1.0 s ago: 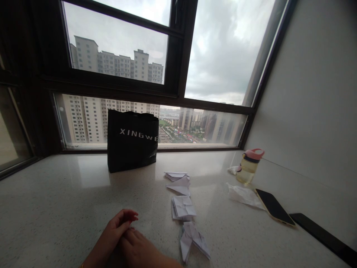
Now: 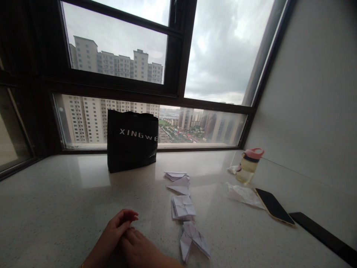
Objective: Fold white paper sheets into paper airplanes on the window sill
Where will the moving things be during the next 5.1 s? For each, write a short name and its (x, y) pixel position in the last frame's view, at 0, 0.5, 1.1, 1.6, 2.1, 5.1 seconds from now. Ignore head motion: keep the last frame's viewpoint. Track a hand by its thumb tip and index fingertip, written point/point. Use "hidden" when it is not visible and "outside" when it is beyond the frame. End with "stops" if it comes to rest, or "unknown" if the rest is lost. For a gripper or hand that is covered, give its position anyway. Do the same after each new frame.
pile of folded white papers: (184, 208) (184, 208) (184, 208) (184, 208) (183, 207) (137, 212)
left hand: (132, 222)/(135, 217) (132, 221)/(135, 217) (132, 221)/(135, 217) (135, 224)/(140, 218) outside/(210, 260) (145, 224)/(142, 200)
right hand: outside/(114, 236) outside/(113, 236) outside/(113, 236) (171, 188)/(165, 186) (182, 184)/(180, 181) unknown

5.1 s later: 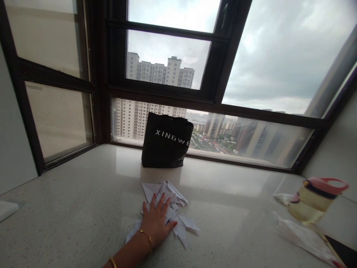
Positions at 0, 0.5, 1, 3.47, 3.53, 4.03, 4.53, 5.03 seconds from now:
black smartphone in yellow case: hidden hidden hidden hidden (345, 256) (356, 266) stops
left hand: (172, 224)/(170, 200) (173, 223)/(171, 203) (173, 222)/(171, 203) (173, 222)/(171, 203) (173, 221)/(171, 203) (169, 216)/(172, 204) (165, 205)/(167, 203) (161, 217)/(161, 198)

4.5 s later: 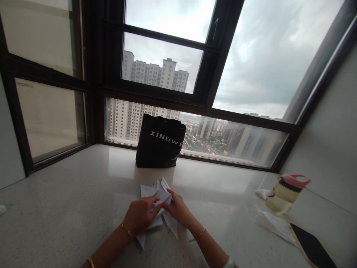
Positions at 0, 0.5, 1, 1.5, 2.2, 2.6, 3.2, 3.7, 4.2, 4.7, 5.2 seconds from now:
pile of folded white papers: (156, 207) (157, 207) (158, 211) (156, 213) (158, 215) (157, 214) (154, 216) stops
left hand: (159, 202)/(160, 200) (154, 213)/(155, 196) (153, 202)/(155, 192) (146, 200)/(150, 194) (146, 205)/(157, 198) (148, 204)/(156, 201) (145, 199)/(152, 197) stops
right hand: (166, 205)/(166, 191) (168, 206)/(171, 192) (178, 202)/(175, 197) (181, 205)/(177, 200) (176, 207)/(172, 204) (176, 207)/(171, 204) (178, 201)/(173, 200) (178, 205)/(174, 198) (176, 202)/(173, 201) (176, 204)/(172, 203) (177, 204)/(175, 197)

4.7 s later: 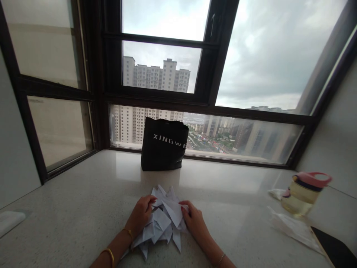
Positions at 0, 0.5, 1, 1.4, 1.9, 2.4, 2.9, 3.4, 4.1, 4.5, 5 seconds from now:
pile of folded white papers: (161, 219) (161, 218) (160, 218) (159, 220) (160, 218) (160, 218) (164, 217) (166, 216) (157, 220) (143, 221) (113, 210)
left hand: (151, 205)/(157, 201) (150, 205)/(158, 201) (149, 202)/(157, 197) (146, 200)/(154, 192) (145, 200)/(153, 195) (146, 199)/(153, 192) (163, 219)/(162, 202) (163, 212)/(161, 190) (166, 238)/(162, 201) (168, 229)/(170, 214) (136, 215)/(138, 203)
right hand: (183, 207)/(179, 207) (184, 208)/(182, 200) (182, 209)/(182, 202) (187, 205)/(185, 201) (184, 207)/(183, 202) (190, 203)/(187, 198) (180, 212)/(183, 197) (182, 205)/(179, 201) (174, 215)/(168, 207) (184, 207)/(182, 196) (178, 212)/(176, 203)

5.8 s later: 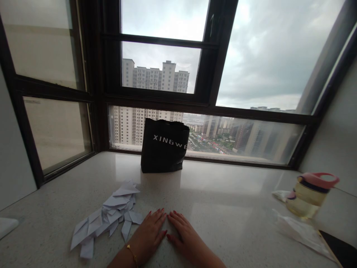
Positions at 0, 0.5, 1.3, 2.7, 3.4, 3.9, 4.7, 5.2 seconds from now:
pile of folded white papers: (108, 217) (108, 217) (108, 217) (108, 217) (108, 217) (108, 217) (143, 226) (142, 235)
triangular folded white paper: hidden hidden hidden hidden hidden hidden (165, 208) (180, 202)
triangular folded white paper: hidden hidden hidden hidden hidden hidden (152, 196) (154, 205)
left hand: (167, 233)/(169, 218) (166, 232)/(168, 218) (166, 232)/(168, 218) (165, 232)/(168, 217) (165, 232)/(168, 217) (162, 226)/(166, 213) (159, 219)/(157, 206) (153, 209)/(153, 194)

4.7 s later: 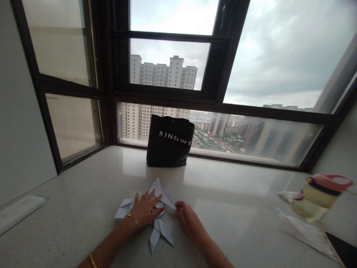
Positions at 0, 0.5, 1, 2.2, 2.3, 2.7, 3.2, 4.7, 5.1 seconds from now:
pile of folded white papers: (148, 210) (149, 213) (149, 213) (149, 213) (149, 213) (149, 213) (149, 213) (149, 213) (150, 217)
triangular folded white paper: (168, 199) (183, 195) (185, 194) (182, 198) (179, 199) (179, 200) (178, 202) (186, 195) (183, 195)
triangular folded white paper: (156, 188) (158, 196) (159, 193) (167, 197) (168, 196) (173, 203) (173, 205) (186, 197) (184, 198)
left hand: (162, 208)/(161, 197) (157, 199)/(157, 186) (154, 201)/(156, 187) (169, 206)/(167, 197) (168, 204)/(166, 200) (169, 205)/(168, 205) (167, 206)/(167, 209) (160, 200)/(163, 190) (162, 214)/(166, 201)
right hand: (178, 211)/(174, 206) (185, 203)/(191, 192) (188, 199)/(188, 198) (185, 202)/(184, 203) (182, 204)/(181, 206) (180, 206)/(182, 211) (177, 208)/(179, 211) (185, 201)/(186, 204) (183, 202)/(186, 206)

